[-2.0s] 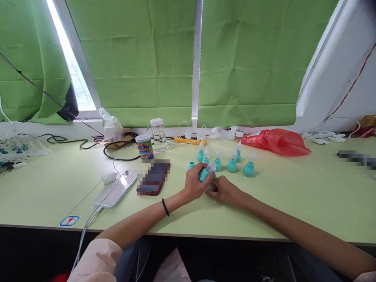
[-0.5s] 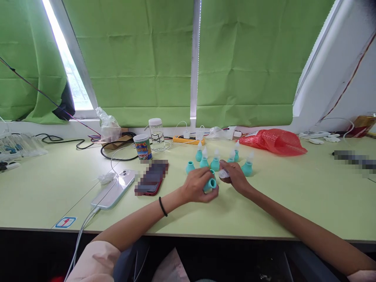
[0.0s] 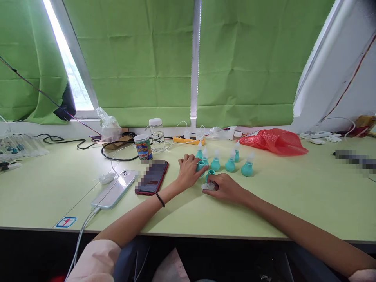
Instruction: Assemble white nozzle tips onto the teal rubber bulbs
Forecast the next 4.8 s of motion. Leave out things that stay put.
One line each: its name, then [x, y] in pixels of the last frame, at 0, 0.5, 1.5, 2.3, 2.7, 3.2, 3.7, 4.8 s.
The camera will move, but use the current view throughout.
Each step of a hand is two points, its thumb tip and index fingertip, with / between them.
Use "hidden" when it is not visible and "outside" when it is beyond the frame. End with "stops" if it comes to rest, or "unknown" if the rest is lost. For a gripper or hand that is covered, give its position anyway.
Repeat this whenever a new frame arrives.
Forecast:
teal rubber bulb: [216, 164] [216, 164] [217, 162] [221, 177] [218, 184] [218, 182] [220, 174] [221, 178]
white nozzle tip: [216, 152] [216, 152] [220, 150] [210, 163] [204, 171] [198, 166] hidden hidden
translucent white nozzle base: [216, 157] [216, 157] hidden hidden [207, 175] [209, 173] [210, 166] [213, 166]
left hand: [207, 166]/[202, 164] [204, 170]/[200, 169] [204, 168]/[203, 169] [206, 164]/[206, 165] [205, 161]/[201, 171] [198, 153]/[196, 168] [187, 163]/[183, 164] [214, 170]/[210, 173]
right hand: [205, 191]/[209, 187] [207, 183]/[213, 181] [215, 165]/[215, 152] [216, 178]/[211, 179] [212, 186]/[205, 186] [212, 181]/[208, 172] [213, 174]/[210, 162] [218, 165]/[213, 171]

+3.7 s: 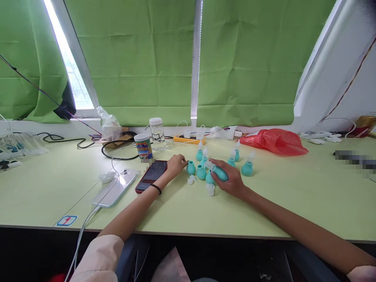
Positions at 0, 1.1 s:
left hand: [187, 162]/[184, 163] [214, 169]/[211, 173]
right hand: [214, 174]/[211, 161] [219, 165]/[214, 170]

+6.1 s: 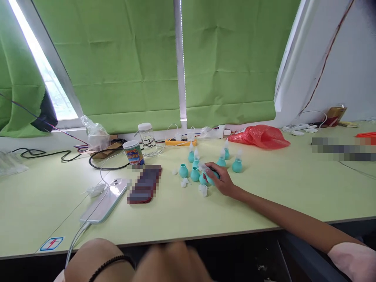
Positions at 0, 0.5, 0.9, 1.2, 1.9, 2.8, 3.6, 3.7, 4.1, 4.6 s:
teal rubber bulb: [211, 177] [210, 180] [209, 183] [210, 182] [209, 183] [210, 183] [212, 180] [212, 179] [210, 178] [208, 187]
translucent white nozzle base: [203, 168] [202, 170] [202, 172] [202, 170] [203, 172] [201, 171] [204, 169] [203, 170] [200, 172] [200, 182]

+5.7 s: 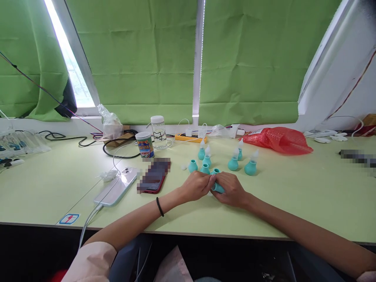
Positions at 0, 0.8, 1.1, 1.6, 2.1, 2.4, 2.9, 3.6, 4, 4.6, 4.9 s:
teal rubber bulb: [218, 187] [227, 164] [219, 167] [216, 165] stops
teal rubber bulb: [233, 164] [233, 164] [233, 164] [233, 164] hidden hidden hidden [232, 151] [224, 166] [229, 177] [229, 174]
white nozzle tip: [236, 152] hidden hidden hidden hidden hidden hidden [228, 136] [206, 167] [209, 175] [209, 179]
translucent white nozzle base: [235, 157] hidden hidden hidden hidden hidden hidden [229, 141] [210, 166] [214, 175] [214, 178]
teal rubber bulb: [250, 168] [250, 168] [250, 168] [250, 168] [255, 166] [255, 166] [264, 168] stops
white nozzle tip: [255, 155] [255, 155] [255, 155] [255, 155] [261, 154] [262, 155] [280, 171] stops
left hand: [215, 179]/[208, 189] [210, 176]/[203, 175] [210, 178]/[205, 174] [210, 174]/[206, 172] [210, 175]/[206, 173] [210, 176]/[205, 174] [209, 175]/[205, 173] [208, 172]/[209, 164] [210, 172]/[210, 161] [216, 180]/[213, 170] [218, 185]/[206, 181]
right hand: [212, 186]/[215, 189] [224, 161]/[222, 162] [219, 165]/[217, 160] [226, 159]/[227, 148] [229, 163]/[225, 162] [234, 166]/[226, 162] [234, 165]/[230, 161] [230, 158]/[231, 155] [232, 163]/[230, 161] [216, 179]/[215, 174] [216, 180]/[216, 175]

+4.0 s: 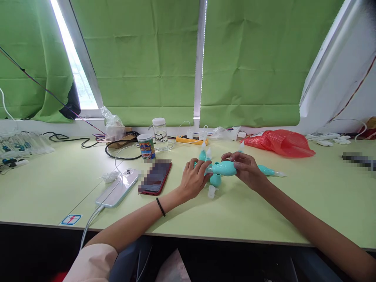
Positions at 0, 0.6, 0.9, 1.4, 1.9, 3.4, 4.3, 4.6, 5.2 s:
teal rubber bulb: [225, 168] [229, 179] [229, 176] [237, 168] [235, 168] [226, 177] stops
white nozzle tip: [207, 169] [210, 177] [211, 181] [200, 163] hidden hidden hidden hidden hidden
translucent white nozzle base: [211, 168] [215, 177] [215, 180] [227, 165] [225, 165] [216, 175] stops
left hand: [211, 174]/[211, 163] [217, 182]/[214, 172] [219, 187]/[207, 183] [204, 166]/[201, 162] [204, 170]/[200, 167] [214, 177]/[215, 176] [209, 172]/[210, 174] [208, 169]/[211, 168] [213, 172]/[216, 171]
right hand: [234, 165]/[231, 163] [217, 182]/[217, 176] [217, 182]/[217, 177] [228, 163]/[227, 165] [226, 163]/[225, 165] [219, 177]/[218, 175] [216, 180]/[218, 173] stops

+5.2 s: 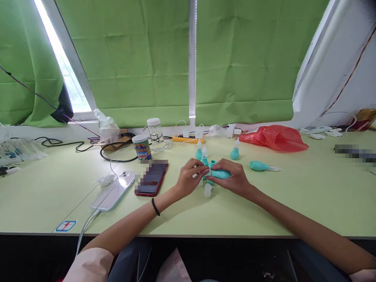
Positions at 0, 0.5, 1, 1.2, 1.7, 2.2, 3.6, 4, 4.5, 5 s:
teal rubber bulb: [222, 174] [225, 169] [222, 170] [221, 174] [218, 180] [228, 164] [218, 165] stops
translucent white nozzle base: [208, 172] [211, 166] [209, 166] [206, 172] [207, 180] [199, 166] hidden hidden [193, 174] [193, 174]
teal rubber bulb: [258, 166] [258, 166] [258, 166] [258, 166] [258, 166] [258, 166] [254, 162] [225, 174] [222, 183] [227, 176]
white nozzle tip: [276, 168] [276, 168] [276, 168] [276, 168] [276, 168] [276, 168] hidden [204, 185] [198, 182] [191, 181]
left hand: [208, 170]/[211, 169] [192, 163]/[195, 162] [195, 168]/[200, 167] [201, 170]/[205, 166] [209, 173]/[200, 184] [201, 158]/[194, 171] [197, 173]/[196, 166] [210, 192]/[205, 180] [204, 186]/[199, 190] [196, 182]/[186, 184]
right hand: [210, 177]/[212, 172] [213, 171]/[215, 166] [212, 173]/[213, 166] [210, 178]/[210, 171] [207, 188]/[210, 178] [221, 162]/[220, 159] [254, 167]/[251, 160] [232, 177]/[227, 165] [210, 188]/[210, 179] [215, 177]/[216, 170]

